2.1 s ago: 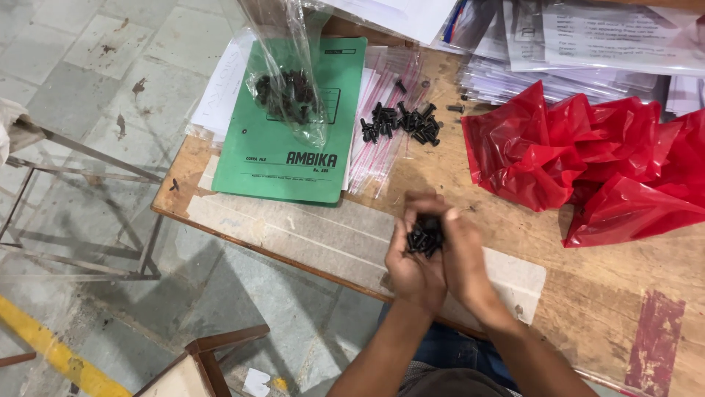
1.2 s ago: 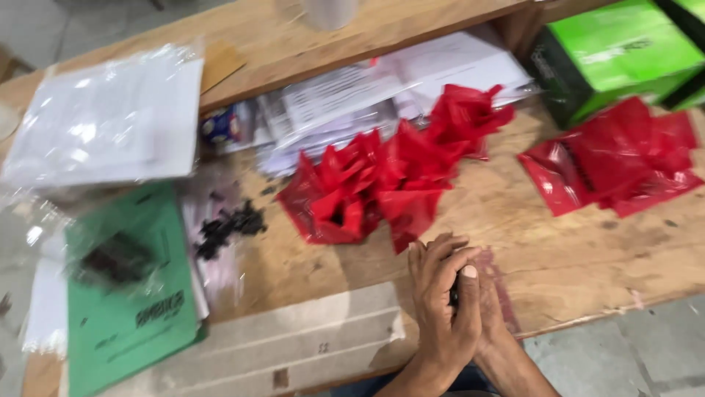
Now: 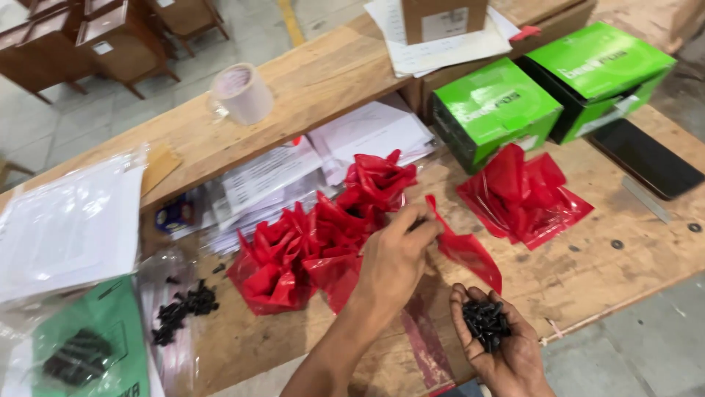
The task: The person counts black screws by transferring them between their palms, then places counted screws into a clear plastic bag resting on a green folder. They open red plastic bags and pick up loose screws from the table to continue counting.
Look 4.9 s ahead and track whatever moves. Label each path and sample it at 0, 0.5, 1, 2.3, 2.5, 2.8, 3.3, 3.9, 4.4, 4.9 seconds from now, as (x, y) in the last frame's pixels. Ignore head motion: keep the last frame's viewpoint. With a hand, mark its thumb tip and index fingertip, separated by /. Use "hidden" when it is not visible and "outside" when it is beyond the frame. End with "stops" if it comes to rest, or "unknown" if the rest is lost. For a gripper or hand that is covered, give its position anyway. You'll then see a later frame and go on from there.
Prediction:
large handful of black screws: (486, 321) (415, 350) (393, 355) (376, 360) (372, 359) (376, 356) (365, 349) (327, 352) (286, 356) hidden
red plastic bag: (468, 251) (255, 347) (261, 353) (284, 356) (281, 358) (275, 368) (264, 366) (308, 345) (279, 365) (289, 357)
left hand: (419, 238)/(436, 227) (236, 349)/(240, 339) (270, 377)/(281, 360) (321, 359)/(317, 340) (323, 359)/(319, 338) (327, 358)/(323, 336) (317, 357)/(315, 336) (293, 344)/(288, 325) (260, 357)/(254, 342) (329, 373)/(287, 341)
right hand: (498, 300)/(479, 294) (420, 329)/(406, 318) (397, 330)/(387, 326) (377, 334)/(357, 340) (374, 334)/(355, 336) (368, 332)/(358, 334) (361, 330)/(345, 330) (342, 298)/(319, 311) (342, 350)/(321, 324) (321, 363)/(313, 346)

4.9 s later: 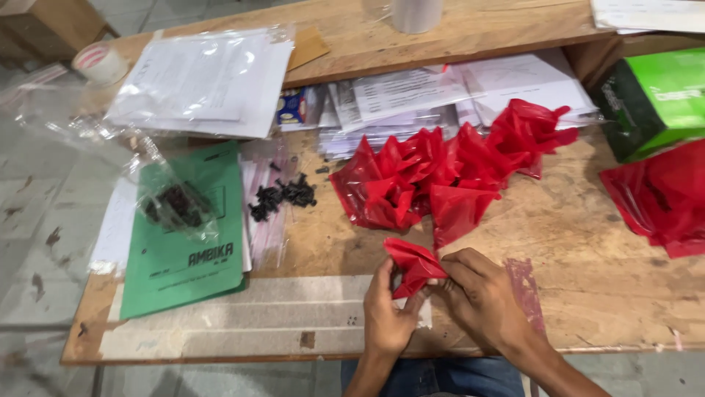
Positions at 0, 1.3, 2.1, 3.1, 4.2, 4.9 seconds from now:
red plastic bag: (413, 267) (533, 190) (515, 192) stops
red plastic bag: hidden (671, 174) (681, 177) (537, 244) (463, 280) (474, 273)
left hand: (435, 294)/(399, 253) (502, 318)/(499, 282) (504, 321)/(504, 287) (507, 319)/(479, 255) (480, 301)/(485, 284) (472, 297)/(475, 287)
right hand: (439, 283)/(437, 265) (558, 189)/(540, 176) (685, 179)/outside (544, 227)/(545, 221) (495, 301)/(474, 254) (524, 283)/(519, 260)

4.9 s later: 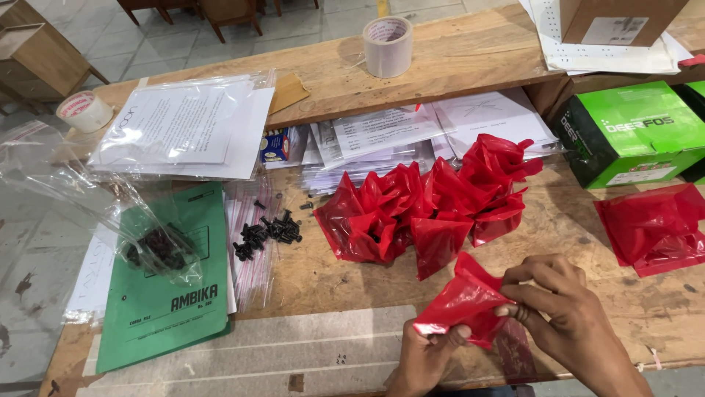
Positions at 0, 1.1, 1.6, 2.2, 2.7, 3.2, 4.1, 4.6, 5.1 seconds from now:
red plastic bag: (465, 303) (567, 259) (508, 292) stops
handful of black screws: hidden hidden hidden hidden hidden hidden (269, 309) (290, 328) (286, 345)
left hand: (465, 328)/(467, 318) (475, 330)/(460, 294) (329, 345)/(324, 335) (322, 346)/(318, 336) (292, 295)/(279, 278) (283, 285)/(279, 270) (278, 305)/(276, 285) (251, 331)/(279, 301) (255, 342)/(275, 307)
right hand: (514, 312)/(507, 289) (571, 321)/(574, 287) (302, 291)/(286, 258) (297, 301)/(284, 289) (325, 292)/(319, 280) (328, 290)/(313, 270) (339, 281)/(324, 280) (352, 250)/(305, 273) (324, 305)/(290, 289)

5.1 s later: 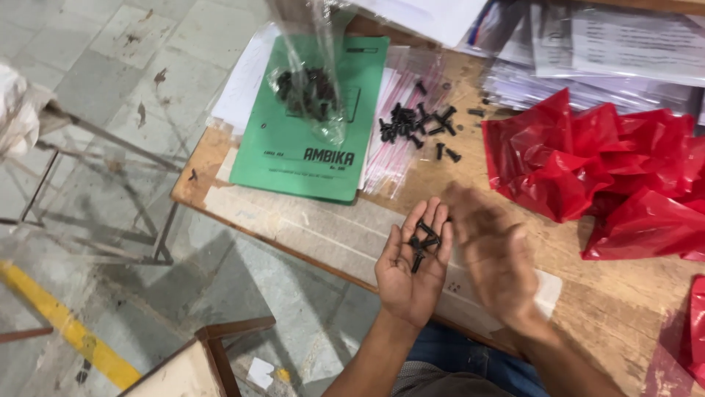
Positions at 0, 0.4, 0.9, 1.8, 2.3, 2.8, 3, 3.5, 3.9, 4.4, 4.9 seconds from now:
handful of black screws: (422, 243) (406, 240) (385, 233) (387, 234) (386, 234) (388, 233) (389, 233) (389, 233) (389, 233) (387, 238) (401, 240)
small bunch of black screws: hidden hidden hidden (470, 184) (461, 187) (464, 186) (479, 189) (473, 191) (468, 191) (463, 193) (470, 205)
left hand: (392, 224)/(425, 202) (366, 221)/(403, 194) (352, 218)/(384, 197) (356, 217)/(387, 198) (355, 219)/(385, 199) (355, 217)/(387, 196) (355, 216)/(388, 195) (357, 216)/(390, 196) (357, 217)/(389, 196) (356, 222)/(389, 200) (361, 226)/(398, 198)
right hand: (515, 232)/(467, 194) (457, 230)/(451, 205) (460, 182)/(465, 171) (478, 169)/(460, 168) (495, 152)/(451, 162) (496, 150)/(451, 158) (472, 158)/(462, 161) (436, 145)/(451, 154) (424, 145)/(439, 141) (489, 176)/(451, 167) (525, 177)/(457, 172)

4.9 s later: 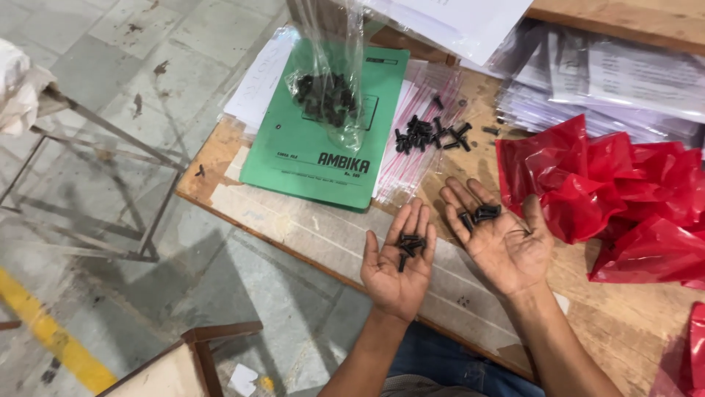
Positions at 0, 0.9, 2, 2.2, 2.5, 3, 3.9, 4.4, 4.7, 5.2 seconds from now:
handful of black screws: (409, 246) (387, 255) stops
left hand: (368, 230)/(408, 204) (376, 219)/(387, 241) stops
right hand: (537, 191)/(468, 182) (465, 154)/(469, 139) (448, 156)/(449, 142) (454, 154)/(460, 153) (494, 147)/(470, 148) (439, 148)/(442, 129) (445, 164)/(452, 155) (443, 163)/(463, 167) (462, 159)/(467, 173) (455, 175)/(449, 159)

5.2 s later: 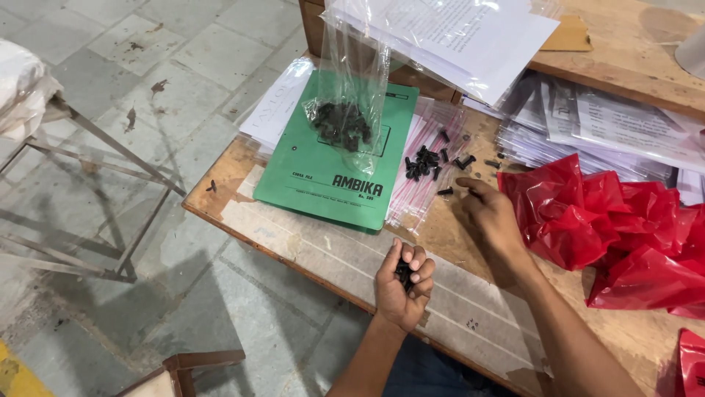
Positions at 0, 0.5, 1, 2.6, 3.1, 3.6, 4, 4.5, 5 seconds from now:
small bunch of black screws: hidden (487, 204) hidden (464, 183) (463, 184) (463, 185) (462, 186) hidden hidden
right hand: (465, 199)/(458, 185) (487, 181)/(478, 191) (451, 180)/(442, 163) (459, 165)/(452, 163) (434, 168)/(430, 165) (416, 174)/(420, 166) (457, 164)/(447, 169) (452, 177)/(445, 172) (443, 183)/(444, 180)

